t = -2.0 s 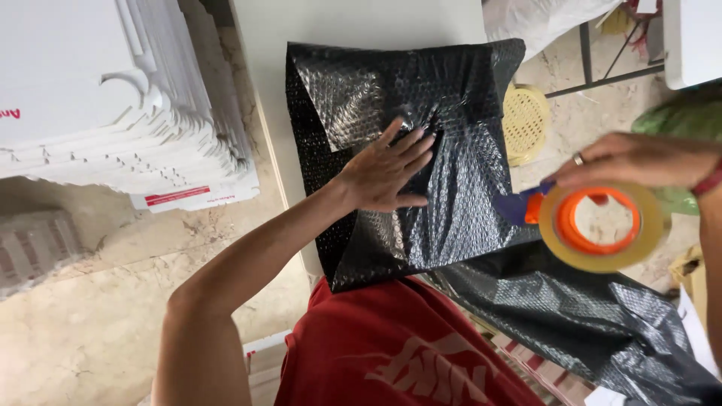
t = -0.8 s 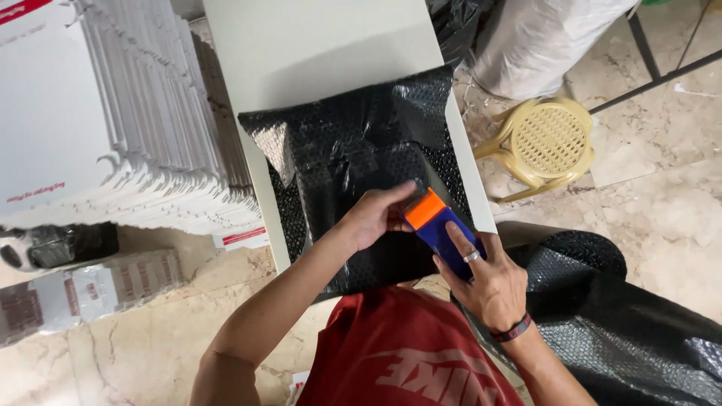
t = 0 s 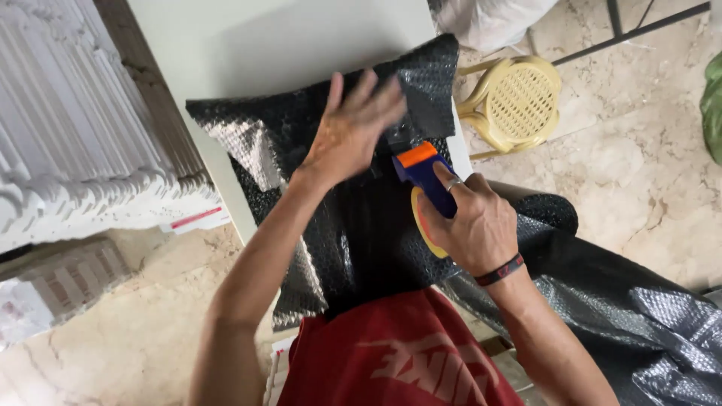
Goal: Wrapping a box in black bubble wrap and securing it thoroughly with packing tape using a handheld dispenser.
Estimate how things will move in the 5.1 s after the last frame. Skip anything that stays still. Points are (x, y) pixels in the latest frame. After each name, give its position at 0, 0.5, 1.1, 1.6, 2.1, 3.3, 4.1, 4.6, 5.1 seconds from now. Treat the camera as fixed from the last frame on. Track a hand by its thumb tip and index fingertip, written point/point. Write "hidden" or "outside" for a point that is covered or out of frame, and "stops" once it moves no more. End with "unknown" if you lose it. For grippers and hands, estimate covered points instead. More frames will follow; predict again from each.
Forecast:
box wrapped in black bubble wrap: (350, 186) (340, 187) (334, 192) (364, 193) (364, 193) (353, 180) (366, 182) (369, 188) (369, 187)
blue and orange tape dispenser: (430, 192) (436, 209) (586, 211) (470, 229) (442, 222) (433, 140) (432, 138) (486, 122) (492, 124)
left hand: (372, 127)/(405, 101) (405, 166)/(420, 127) (420, 240)/(435, 175) (416, 222)/(423, 209) (386, 216)/(397, 203) (248, 216)/(210, 206) (283, 169)/(228, 176) (377, 123)/(338, 97) (381, 126)/(335, 98)
right hand: (421, 200)/(438, 165) (430, 212)/(444, 177) (555, 174)/(557, 195) (481, 253)/(468, 222) (467, 238)/(441, 218) (453, 155)/(425, 126) (451, 158)/(423, 128) (499, 136)/(479, 113) (509, 145)/(481, 116)

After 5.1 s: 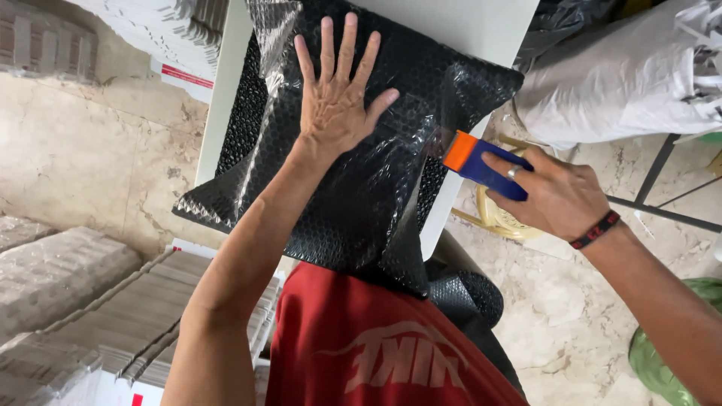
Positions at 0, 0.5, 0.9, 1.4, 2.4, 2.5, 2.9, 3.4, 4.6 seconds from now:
box wrapped in black bubble wrap: (350, 147) (344, 141) (342, 133) (311, 128) (342, 130) (342, 130) (342, 130) (342, 130) (314, 134)
blue and orange tape dispenser: (491, 169) (541, 204) (556, 276) (375, 52) (151, 172) (170, 186) (268, 231) (360, 114) (315, 100)
strip of clear tape: hidden hidden hidden hidden hidden hidden (190, 176) outside (181, 39)
left hand: (398, 91)/(377, 31) (443, 134)/(441, 66) (436, 139)/(430, 62) (314, 227)/(324, 177) (97, 124)/(131, 126) (114, 151)/(151, 135) (169, 141)/(171, 110) outside (251, 119)/(228, 92)
right hand: (491, 198)/(488, 155) (509, 191)/(508, 145) (546, 246)/(548, 243) (391, 67)/(391, 60) (158, 199)/(113, 163) (173, 216)/(141, 179) (259, 263)/(252, 223) (374, 90)/(375, 85) (173, 23)/(187, 22)

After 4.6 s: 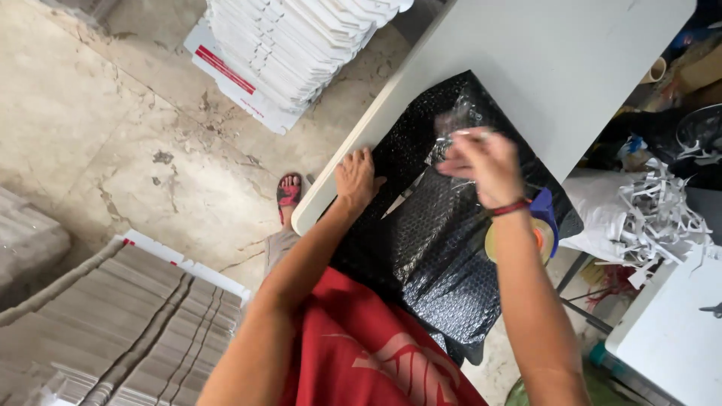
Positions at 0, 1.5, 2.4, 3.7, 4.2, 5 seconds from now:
box wrapped in black bubble wrap: (451, 220) (465, 235) (460, 230) (472, 231) (480, 236) (441, 216)
strip of clear tape: (446, 147) (421, 199) (429, 199) (456, 185) hidden hidden
left hand: (383, 182)/(367, 151) (422, 213)/(426, 212) (429, 207)/(424, 191) (437, 200)/(436, 184) (432, 224)/(428, 210) (477, 274)/(466, 261)
right hand: (455, 138)/(454, 136) (418, 188)/(423, 196) (429, 189)/(435, 196) (439, 214)/(446, 202) (620, 295)/(617, 287) (475, 261)/(477, 261)

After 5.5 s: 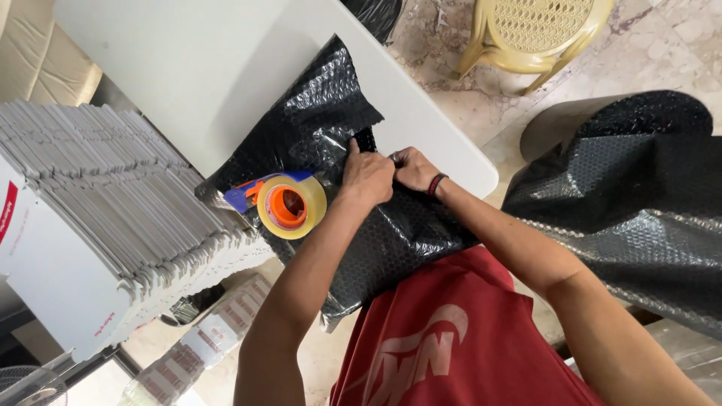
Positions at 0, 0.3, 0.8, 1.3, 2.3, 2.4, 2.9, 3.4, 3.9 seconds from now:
box wrapped in black bubble wrap: (344, 192) (347, 197) (344, 199) (337, 199) (322, 179) stops
blue and orange tape dispenser: (282, 203) (282, 203) (282, 203) (284, 192) (254, 330) (250, 333) (242, 337) (246, 329) (71, 317)
strip of clear tape: hidden hidden hidden hidden hidden hidden hidden (210, 342) outside
left hand: (379, 181)/(378, 178) (377, 167)/(383, 151) (392, 180)/(410, 162) (201, 248)/(248, 227) (229, 327)/(235, 310) (217, 336)/(227, 314) (207, 349)/(209, 337) (198, 344)/(200, 339) outside
right hand: (385, 172)/(381, 170) (389, 171)/(387, 175) (382, 154)/(385, 148) (286, 183)/(273, 153) (272, 334)/(233, 338) (268, 341)/(227, 342) (250, 358)/(222, 353) (245, 360)/(222, 335) (40, 326)/(52, 302)

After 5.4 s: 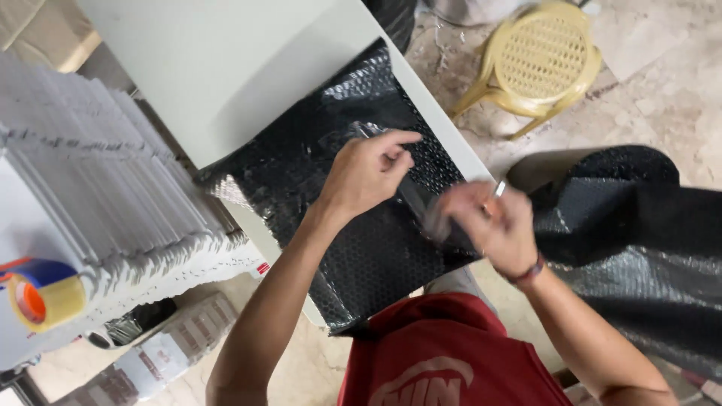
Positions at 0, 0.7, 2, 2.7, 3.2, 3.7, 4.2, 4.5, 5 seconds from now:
box wrapped in black bubble wrap: (344, 197) (356, 199) (359, 198) (365, 194) (352, 200) (352, 204) (352, 200) stops
strip of clear tape: (420, 205) (468, 142) (430, 137) hidden hidden hidden hidden hidden hidden
left hand: (404, 155)/(419, 138) (412, 129)/(422, 124) (419, 133)/(423, 131) (459, 180)/(453, 184) (408, 174)/(391, 180) (407, 168)/(391, 175) (393, 172)/(405, 153) (419, 171)/(401, 167) (401, 167)/(384, 181)
right hand: (432, 204)/(432, 202) (477, 134)/(470, 132) (435, 137)/(429, 134) (428, 147)/(429, 142) (404, 164)/(399, 160) (407, 164)/(406, 165) (406, 171)/(402, 172) (412, 164)/(409, 169) (411, 165)/(409, 164)

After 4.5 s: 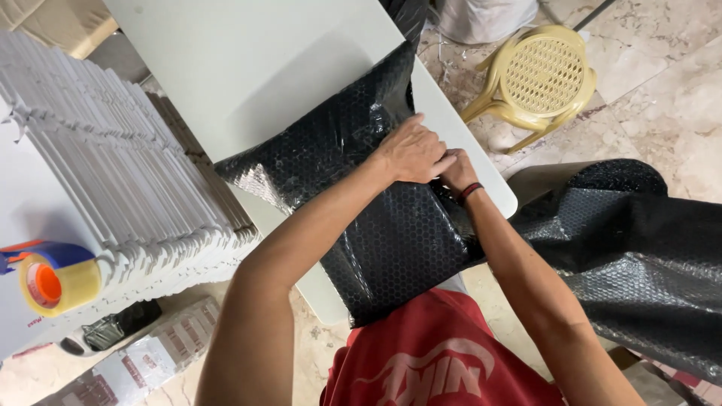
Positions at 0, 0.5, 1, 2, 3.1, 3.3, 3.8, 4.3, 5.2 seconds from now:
box wrapped in black bubble wrap: (372, 186) (372, 187) (361, 194) (360, 208) (344, 204) (360, 188) (418, 147) (356, 190) (339, 214)
left hand: (454, 160)/(434, 157) (436, 156)/(418, 169) (421, 146)/(432, 143) (351, 298)/(347, 288) (310, 233)/(320, 228) (326, 227)/(323, 226) (336, 153)/(350, 145) (286, 192)/(291, 179) (373, 328)/(332, 317)
right hand: (434, 160)/(430, 165) (433, 161)/(430, 161) (433, 165)/(431, 171) (454, 234)/(446, 208) (395, 209)/(413, 161) (430, 178)/(441, 139) (443, 78)/(443, 88) (400, 116)/(401, 117) (499, 245)/(473, 260)

